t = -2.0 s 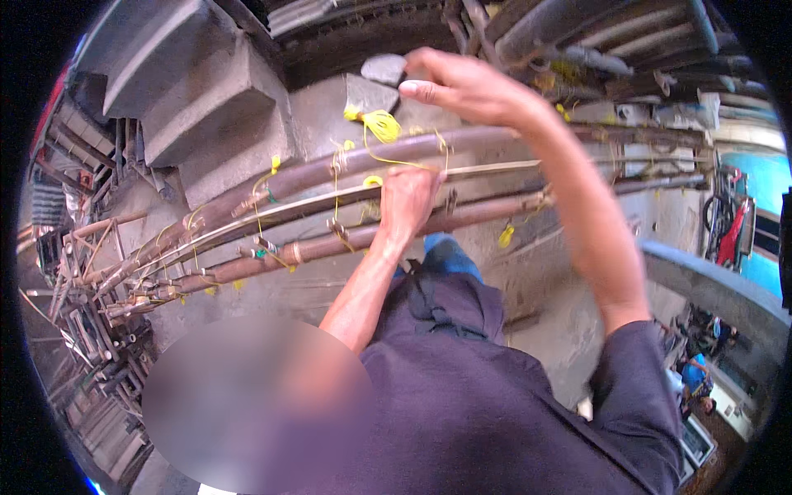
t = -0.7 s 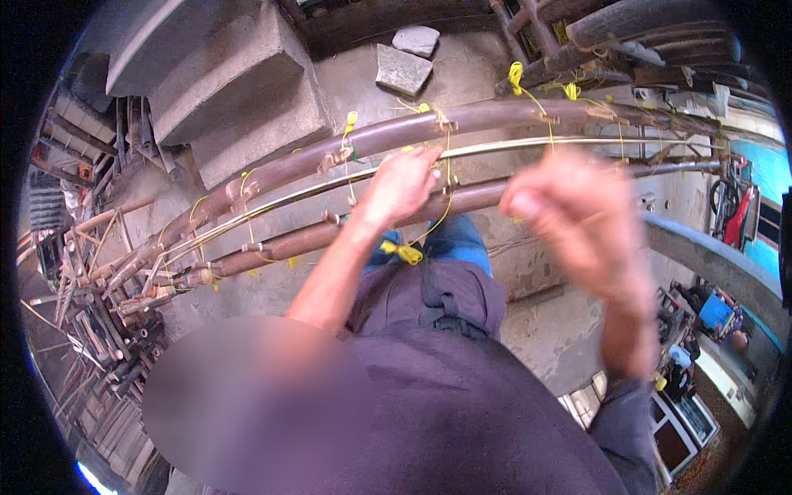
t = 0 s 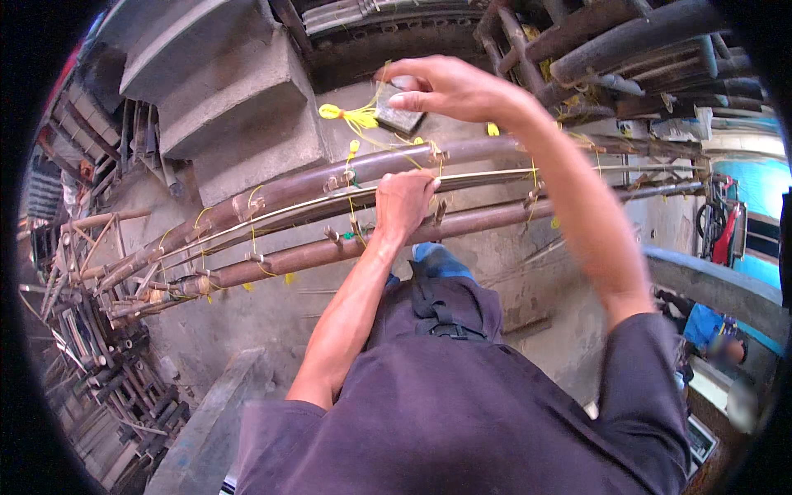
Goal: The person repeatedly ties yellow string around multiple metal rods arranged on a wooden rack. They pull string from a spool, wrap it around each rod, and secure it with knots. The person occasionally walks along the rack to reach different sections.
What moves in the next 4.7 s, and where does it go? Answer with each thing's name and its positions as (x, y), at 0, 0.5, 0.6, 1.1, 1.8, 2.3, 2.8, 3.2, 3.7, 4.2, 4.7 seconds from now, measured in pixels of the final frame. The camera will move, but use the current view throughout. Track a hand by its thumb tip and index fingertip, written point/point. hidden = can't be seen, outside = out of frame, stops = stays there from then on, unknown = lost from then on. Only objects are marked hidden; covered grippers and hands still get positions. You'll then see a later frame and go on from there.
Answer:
yellow string bundle: (350, 116) (427, 141) (454, 90) (477, 107) (503, 129) stops
yellow string bundle: hidden hidden hidden hidden (293, 191) (319, 166) (313, 148) stops
yellow string bundle: (354, 147) (354, 147) (355, 147) (360, 146) (369, 145) (332, 291) (391, 260) stops
yellow string bundle: hidden hidden hidden hidden hidden hidden hidden (236, 300) (228, 216) (232, 143) (265, 133)
left hand: (441, 184)/(433, 182) (453, 154)/(450, 164) (452, 118)/(447, 133) (368, 128)/(381, 142) (375, 193)/(371, 194) (368, 177)/(370, 186) (290, 118)/(293, 120) (276, 230)/(280, 218) (276, 225)/(274, 219) (269, 222)/(272, 220) (269, 174)/(270, 163)
right hand: (405, 117)/(406, 98) (396, 271)/(390, 262) (402, 274)/(397, 267) (485, 230)/(486, 223) (346, 145)/(360, 126) (332, 276)/(332, 269) (412, 310)/(428, 276) (247, 265)/(258, 271) (210, 241)/(213, 233) (259, 285)/(256, 275) (323, 314)/(317, 294)

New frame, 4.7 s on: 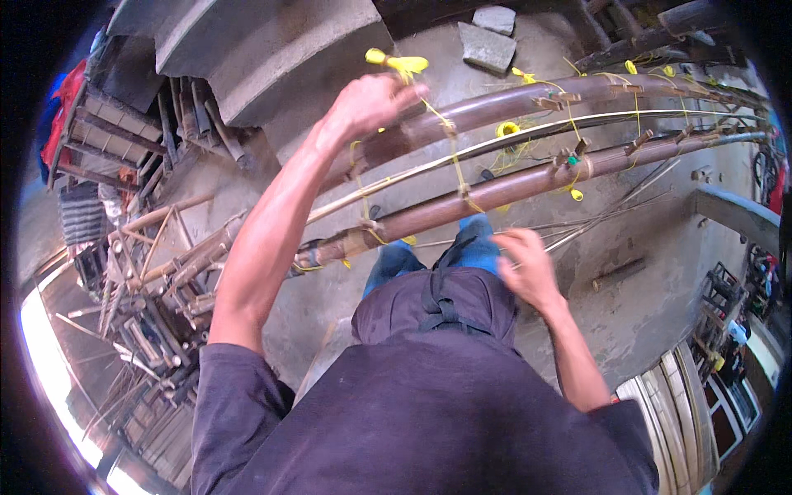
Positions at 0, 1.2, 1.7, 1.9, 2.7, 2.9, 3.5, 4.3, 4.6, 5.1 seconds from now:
yellow string bundle: (398, 62) (444, 96) (444, 96) (444, 96) (444, 96) (444, 96) (444, 96) hidden hidden hidden
yellow string bundle: hidden hidden hidden hidden (298, 328) (278, 280) (283, 205) (276, 188) hidden hidden
yellow string bundle: hidden hidden hidden hidden (397, 331) (384, 322) (338, 291) (377, 195) (377, 195) hidden
left hand: (430, 102)/(415, 94) (366, 197)/(369, 196) (331, 74)/(336, 79) (288, 148)/(299, 160) (297, 235)/(300, 230) (280, 247)/(286, 240) (256, 205)/(267, 214) (252, 164)/(265, 155) (295, 212)/(305, 211) (584, 146)/(602, 122)
right hand: (506, 263)/(499, 240) (360, 257)/(358, 248) (384, 332)/(360, 299) (333, 280)/(337, 266) (294, 301)/(300, 297) (298, 299)/(306, 299) (310, 329)/(321, 323) (375, 287)/(378, 282) (482, 337)/(498, 329) (539, 253)/(536, 257)

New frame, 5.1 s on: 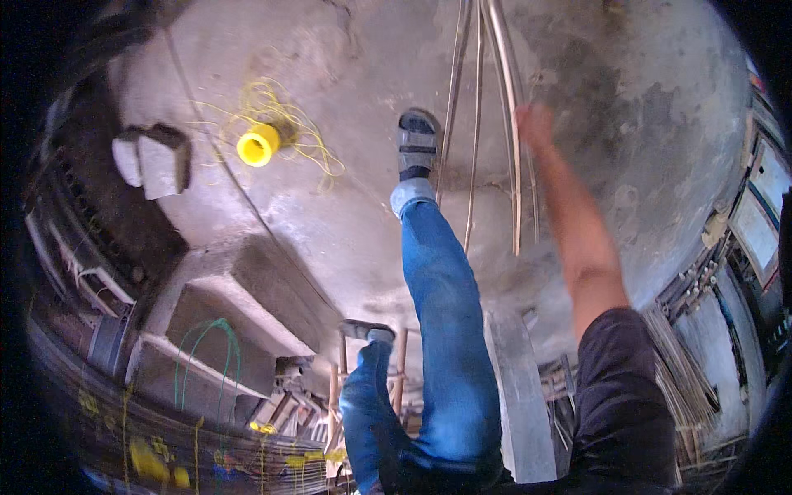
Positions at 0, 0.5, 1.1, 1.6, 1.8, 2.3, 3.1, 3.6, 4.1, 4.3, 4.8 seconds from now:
long thin bamboo strip: (510, 87) (509, 104) hidden hidden (101, 377) hidden hidden hidden hidden hidden hidden
left hand: (179, 493)/outside (172, 483)/(140, 490) outside outside (300, 483)/(296, 478) unknown
right hand: (516, 109)/(521, 113) (519, 206)/(520, 213) unknown

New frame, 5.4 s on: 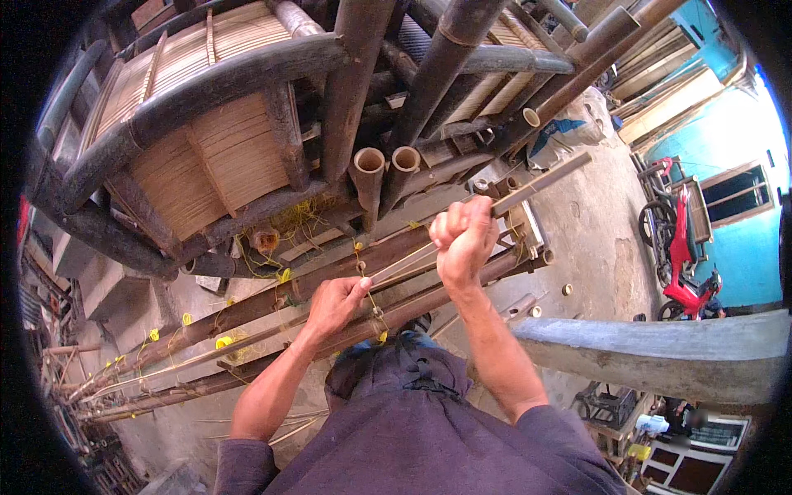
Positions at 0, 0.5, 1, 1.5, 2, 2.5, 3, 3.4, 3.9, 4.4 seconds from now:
long thin bamboo strip: (334, 301) (356, 316) (220, 351) (446, 286) (433, 284) (414, 270) stops
yellow string bundle: (382, 335) (382, 335) (382, 335) (382, 335) (456, 309) (428, 289) (395, 265) (402, 222) (411, 179) (465, 204)
yellow string bundle: (359, 246) hidden hidden hidden hidden hidden (404, 227) (428, 281) (415, 327) hidden
yellow string bundle: (472, 302) (472, 302) (472, 302) (472, 302) hidden hidden hidden hidden hidden (493, 300)
left hand: (368, 278)/(357, 299) (375, 283)/(363, 298) (426, 329)/(421, 296) (422, 271)/(406, 276) (424, 274)/(420, 269) (441, 266)/(439, 259) (437, 265)/(434, 263) (430, 268)/(425, 269) (403, 165)/(413, 178) (503, 228)/(492, 224)
right hand: (491, 192)/(470, 220) (563, 165)/(547, 188) (587, 202)/(573, 186) (569, 208)/(550, 232) (462, 326)/(462, 301) (433, 278)/(425, 278) (408, 224)/(417, 222) (444, 291)/(446, 303) (433, 336)/(439, 337) (521, 287)/(516, 281)

